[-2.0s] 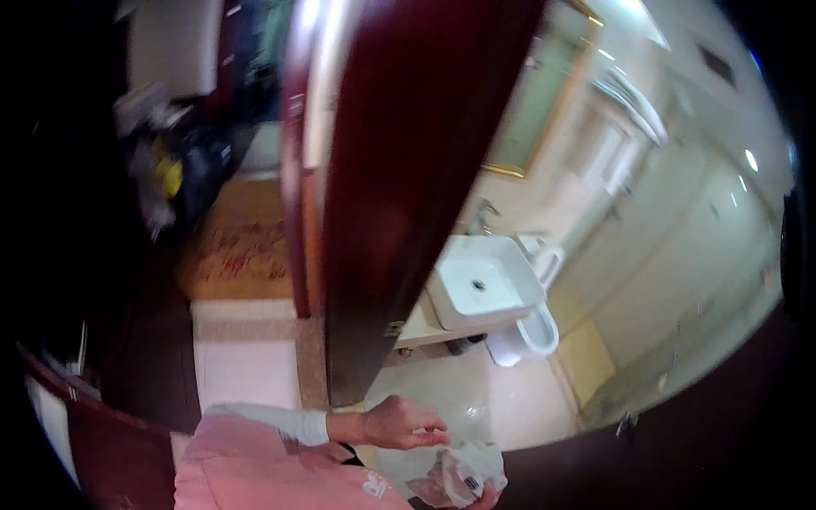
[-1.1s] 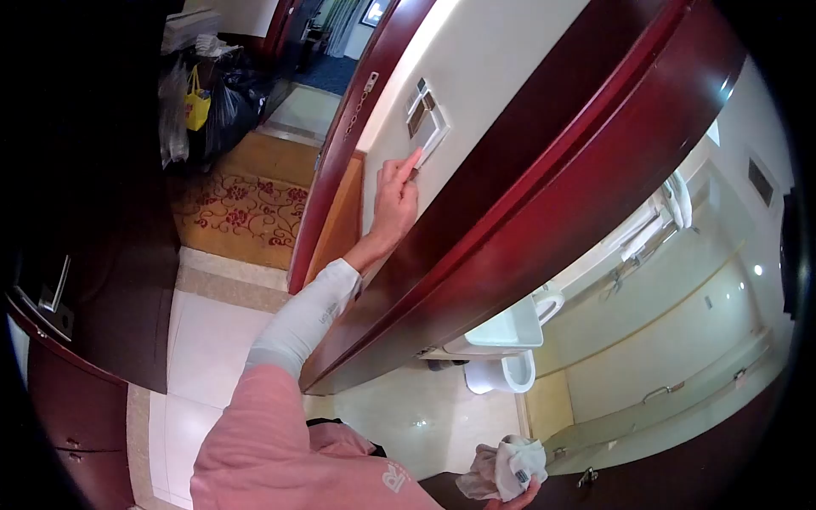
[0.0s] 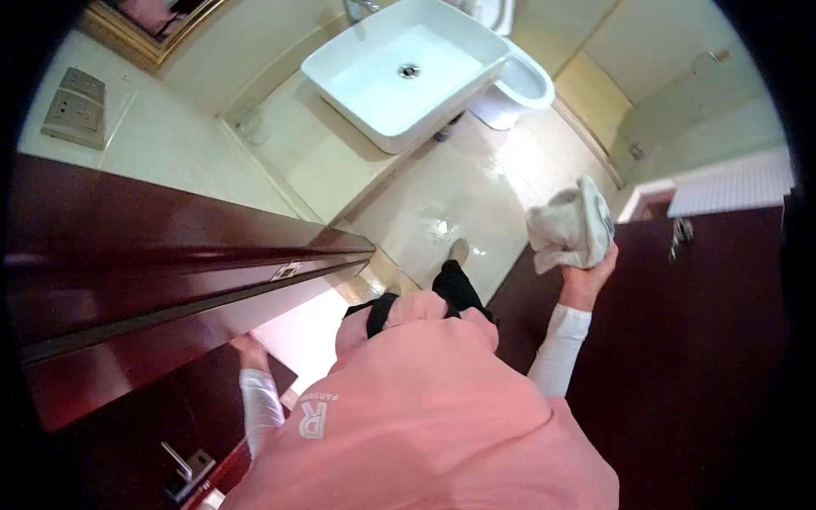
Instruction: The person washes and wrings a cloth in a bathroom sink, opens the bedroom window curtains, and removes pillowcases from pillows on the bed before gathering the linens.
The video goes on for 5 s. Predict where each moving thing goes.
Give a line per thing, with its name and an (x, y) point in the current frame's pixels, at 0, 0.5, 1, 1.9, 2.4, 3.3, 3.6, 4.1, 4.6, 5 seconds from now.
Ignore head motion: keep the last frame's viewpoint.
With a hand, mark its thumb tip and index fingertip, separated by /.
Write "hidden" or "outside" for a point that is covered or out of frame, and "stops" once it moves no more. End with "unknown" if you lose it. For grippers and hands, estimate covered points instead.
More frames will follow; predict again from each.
white cloth: (570, 227) (554, 68) outside outside outside outside outside outside outside outside
left hand: (203, 320)/(203, 315) (405, 141)/(412, 141) outside outside/(404, 7) outside outside (457, 7)/outside (448, 23)/(430, 15) (448, 26)/(431, 20) (448, 18)/(430, 9)
right hand: (602, 235)/(602, 222) (588, 56)/(566, 46) (499, 6)/(486, 17) outside outside outside (531, 28)/(531, 25) (517, 42)/(514, 38) (524, 51)/(522, 46) (510, 42)/(508, 49)

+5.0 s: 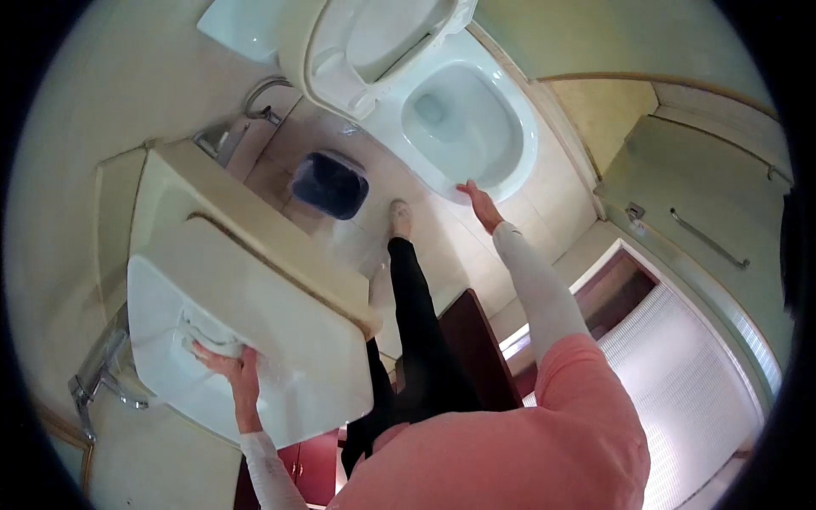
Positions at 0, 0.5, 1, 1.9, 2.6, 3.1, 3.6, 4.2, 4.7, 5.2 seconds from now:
white cloth: (213, 337) (192, 464) outside outside (205, 493) outside outside outside outside outside
left hand: (248, 344)/(198, 335) (236, 429)/(180, 418) (212, 507)/(202, 493) outside (214, 502)/(207, 485) outside (221, 494)/(223, 479) outside (225, 491)/(224, 481) outside
right hand: (467, 183)/(459, 184) (490, 409)/(400, 405) outside/(214, 508) outside/(205, 505) (204, 487)/(193, 478) outside (206, 491)/(203, 480) unknown

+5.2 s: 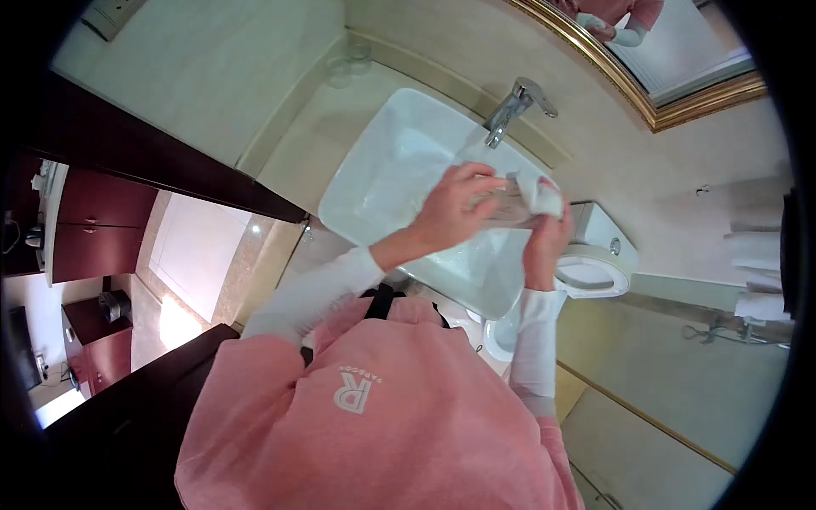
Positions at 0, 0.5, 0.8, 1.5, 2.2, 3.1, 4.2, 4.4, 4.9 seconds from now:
white cloth: (513, 203) (540, 177) (455, 195) (554, 143) (585, 145) (514, 169) (513, 163) (521, 174) (534, 170)
left hand: (491, 202)/(501, 183) (410, 211)/(407, 204) (416, 209)/(417, 205) (442, 196)/(435, 193) (399, 160)/(396, 155) (487, 128)/(500, 141) (516, 141)/(517, 145) (526, 140)/(526, 149) (521, 151)/(523, 159)
right hand: (544, 204)/(543, 182) (620, 163)/(629, 142) (479, 198)/(485, 188) (618, 143)/(627, 132) (639, 158)/(649, 149) (568, 179)/(572, 162) (543, 153)/(533, 155) (544, 163)/(524, 158) (541, 169)/(549, 162)

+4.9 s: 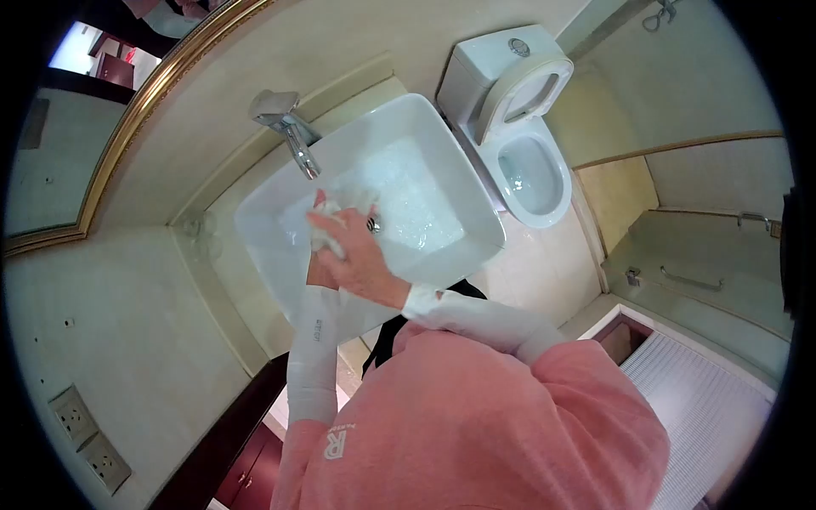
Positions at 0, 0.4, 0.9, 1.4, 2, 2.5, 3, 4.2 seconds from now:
white cloth: (338, 221) (320, 227) (340, 213) (343, 211) (328, 221) (326, 246) (310, 228) (387, 243)
left hand: (315, 212)/(332, 194) (308, 196)/(331, 188) (294, 210)/(311, 195) (319, 201)/(335, 187) (276, 220)/(293, 207) (299, 240)/(312, 230) (321, 259)/(288, 235) (336, 231)/(359, 211)
right hand: (326, 247)/(323, 224) (322, 217)/(329, 205) (356, 205)/(348, 196) (333, 176)/(344, 169) (347, 203)/(340, 192) (311, 215)/(316, 197) (327, 209)/(333, 196) (403, 239)/(395, 203)

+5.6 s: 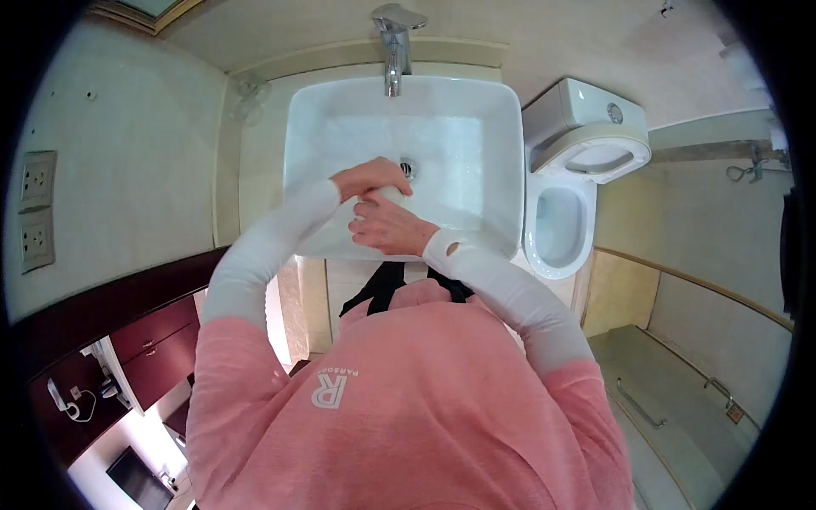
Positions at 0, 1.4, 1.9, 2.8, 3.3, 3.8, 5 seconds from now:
white cloth: (386, 199) (228, 242) (233, 242) (233, 230) (236, 231) (238, 228) (251, 266)
left hand: (404, 192)/(398, 191) (199, 232)/(205, 227) (201, 231)/(208, 227) (204, 219)/(211, 214) (205, 217)/(214, 212) (206, 217)/(213, 211) (213, 262)/(221, 254)
right hand: (371, 238)/(371, 240) (375, 206)/(381, 204) (377, 187)/(379, 175) (367, 182)/(368, 175) (340, 145)/(339, 126) (306, 217)/(297, 202) (399, 236)/(408, 236)

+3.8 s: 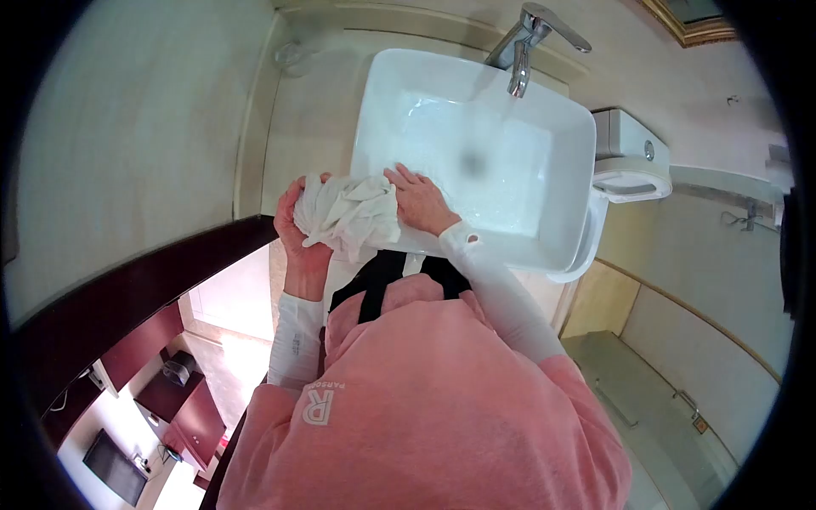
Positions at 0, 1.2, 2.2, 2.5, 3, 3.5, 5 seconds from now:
white cloth: (347, 213) (369, 270) (365, 265) (348, 268) (350, 264) (344, 275) (363, 274)
left hand: (290, 188)/(307, 182) (308, 260)/(328, 250) (301, 256)/(325, 237) (289, 264)/(307, 247) (292, 258)/(311, 243) (285, 270)/(302, 258) (300, 266)/(324, 252)
right hand: (396, 204)/(387, 183) (509, 245)/(508, 244) (462, 188)/(452, 192) (535, 223)/(533, 233) (536, 208)/(529, 215) (535, 161)/(523, 157) (462, 205)/(454, 211)

